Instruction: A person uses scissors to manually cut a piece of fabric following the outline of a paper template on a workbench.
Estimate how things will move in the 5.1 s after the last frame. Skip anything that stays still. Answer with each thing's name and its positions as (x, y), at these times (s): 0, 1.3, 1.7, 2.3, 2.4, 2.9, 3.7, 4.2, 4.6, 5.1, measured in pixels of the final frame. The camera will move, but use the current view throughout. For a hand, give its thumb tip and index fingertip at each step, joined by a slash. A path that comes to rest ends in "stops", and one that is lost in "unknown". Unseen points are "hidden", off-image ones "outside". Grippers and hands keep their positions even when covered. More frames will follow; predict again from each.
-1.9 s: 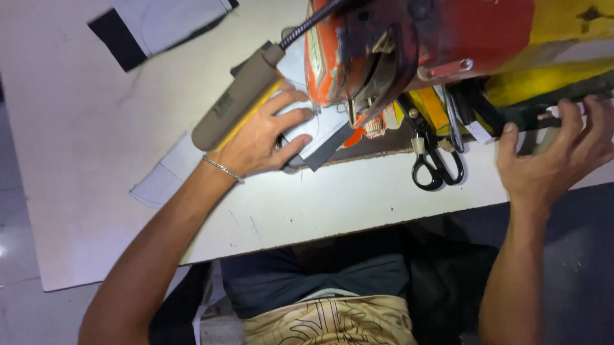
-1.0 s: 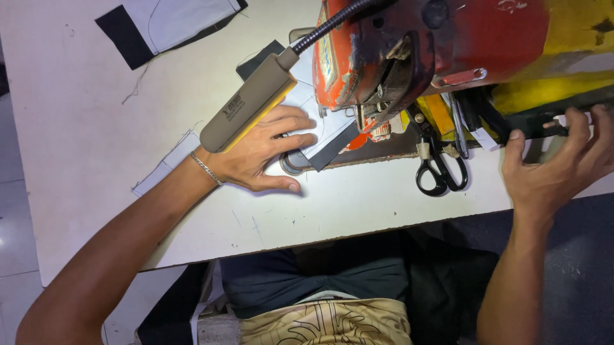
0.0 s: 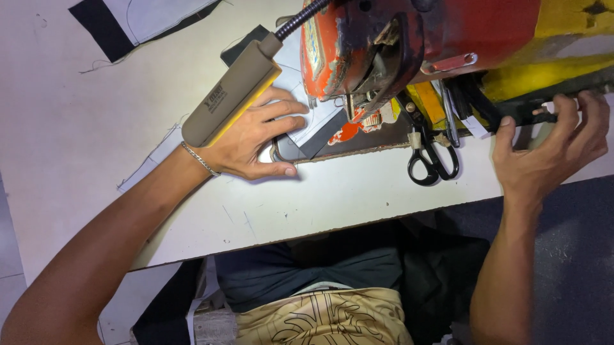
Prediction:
white paper template stitched to black fabric: (291, 94) (282, 84) (280, 76) (274, 72) (273, 72) (274, 73) (275, 76) (277, 74) (274, 74) (272, 80)
left hand: (296, 173)/(303, 128) (307, 166)/(305, 119) (313, 163)/(305, 111) (332, 170)/(310, 104) (337, 170)/(309, 102) (340, 167)/(311, 100) (340, 167)/(310, 98) (342, 165)/(312, 99) (341, 168)/(310, 100) (343, 173)/(309, 100)
right hand: (513, 113)/(554, 101) (513, 115)/(553, 103) (514, 116)/(555, 100) (519, 119)/(562, 103) (518, 119)/(559, 103) (519, 121)/(562, 103) (527, 116)/(567, 105) (534, 115)/(569, 103) stops

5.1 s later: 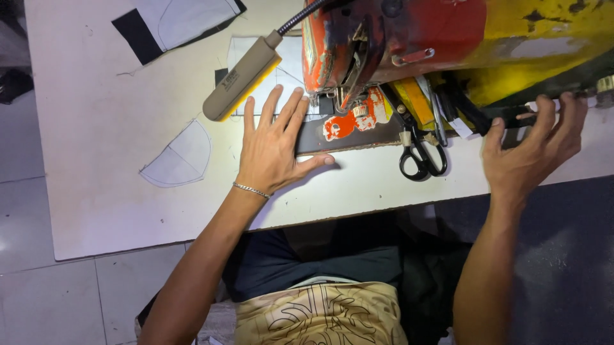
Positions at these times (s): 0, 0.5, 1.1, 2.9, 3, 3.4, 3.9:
white paper template stitched to black fabric: (274, 79) (273, 78) (270, 76) (266, 73) (264, 83) (264, 165) (241, 186)
black scissors: (412, 137) (412, 137) (412, 137) (412, 137) (412, 137) (412, 137) (403, 152)
small shield-shaped white cutout: (178, 157) (178, 157) (178, 157) (178, 157) (178, 157) (178, 157) (137, 149)
left hand: (335, 161)/(306, 96) (331, 165)/(307, 109) (332, 160)/(305, 109) (322, 137)/(295, 94) (311, 133)/(290, 95) (332, 202)/(286, 160) (204, 174)/(155, 145)

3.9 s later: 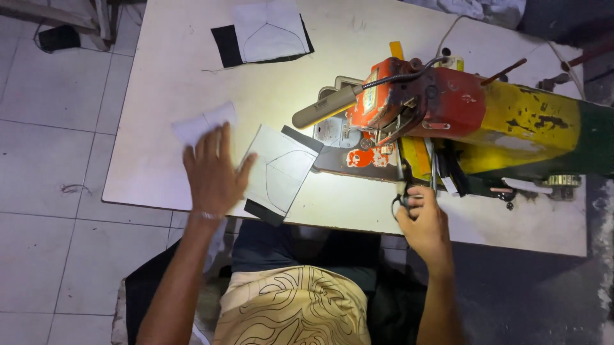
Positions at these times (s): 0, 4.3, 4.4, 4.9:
white paper template stitched to black fabric: (281, 174) hidden hidden (270, 150)
black scissors: (403, 188) hidden hidden (313, 242)
small shield-shaped white cutout: (203, 125) hidden hidden (196, 90)
left hand: (257, 158)/(230, 125) (320, 213)/(325, 208) (303, 219)/(306, 212) (295, 175)/(280, 151)
right hand: (400, 209)/(410, 193) (313, 197)/(319, 187) (311, 223)/(316, 210) (309, 270)/(311, 245)

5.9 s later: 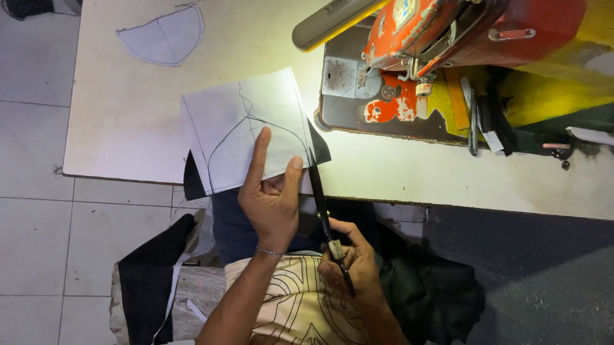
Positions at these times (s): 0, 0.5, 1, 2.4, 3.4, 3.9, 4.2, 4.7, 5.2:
white paper template stitched to black fabric: (249, 132) (254, 126) (257, 128) (251, 132) (250, 128) (269, 142) (270, 142) (270, 136) (267, 136)
black scissors: (325, 222) (330, 219) (331, 219) (332, 224) (331, 220) (338, 215) stops
left hand: (296, 160)/(266, 133) (301, 156)/(269, 127) (303, 159)/(271, 131) (305, 166)/(265, 137) (306, 160)/(266, 131) (321, 176)/(283, 146) (323, 177)/(284, 146) (321, 175)/(281, 141) (319, 178)/(280, 142)
right hand: (319, 267)/(325, 223) (328, 263)/(325, 221) (328, 262)/(328, 223) (328, 269)/(329, 224) (325, 266)/(328, 222) (339, 263)/(333, 213) (343, 270)/(336, 212) stops

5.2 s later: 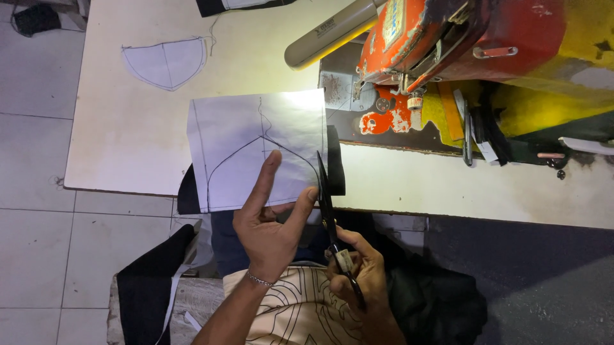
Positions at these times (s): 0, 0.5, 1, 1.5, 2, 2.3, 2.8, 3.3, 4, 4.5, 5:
white paper template stitched to black fabric: (259, 151) (263, 149) (269, 153) (275, 156) (273, 153) (274, 153) (276, 149) (277, 147) (282, 145) (290, 153) (291, 154)
left hand: (311, 192)/(272, 157) (308, 194)/(272, 156) (311, 199)/(278, 161) (313, 205)/(285, 164) (307, 207)/(283, 164) (304, 209)/(282, 164) (301, 210)/(283, 160) (300, 211)/(285, 160) (301, 178)/(280, 145) (313, 184)/(293, 151) (312, 185)/(292, 153)
right hand: (334, 282)/(329, 227) (332, 283)/(330, 228) (342, 279)/(331, 227) (347, 282)/(335, 226) (344, 283)/(331, 226) (342, 281)/(334, 229) (343, 284)/(336, 232) (340, 288)/(336, 232) (328, 293)/(332, 235) (327, 289)/(337, 229) (330, 287)/(335, 230)

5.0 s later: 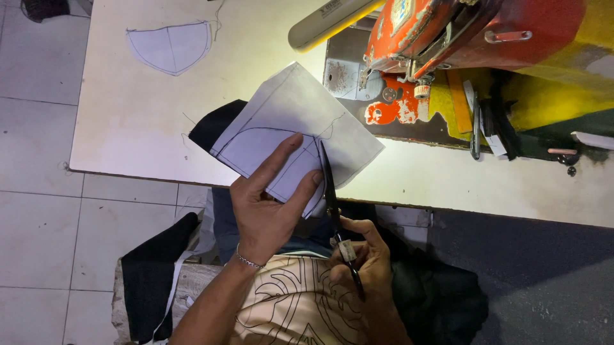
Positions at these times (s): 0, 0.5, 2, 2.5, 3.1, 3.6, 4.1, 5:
white paper template stitched to black fabric: (295, 140) (294, 141) (310, 153) (316, 139) (325, 135) stops
left hand: (315, 173)/(295, 139) (317, 172)/(295, 136) (330, 187)/(310, 144) (317, 175)/(323, 130) (322, 175)/(333, 127) (324, 177)/(333, 122) (325, 175)/(329, 122) (321, 179)/(323, 111)
right hand: (331, 275)/(337, 220) (330, 271)/(339, 222) (336, 271)/(345, 215) (361, 276)/(347, 222) (349, 274)/(347, 219) (351, 280)/(348, 218) (351, 278)/(346, 215) (332, 270)/(346, 222)

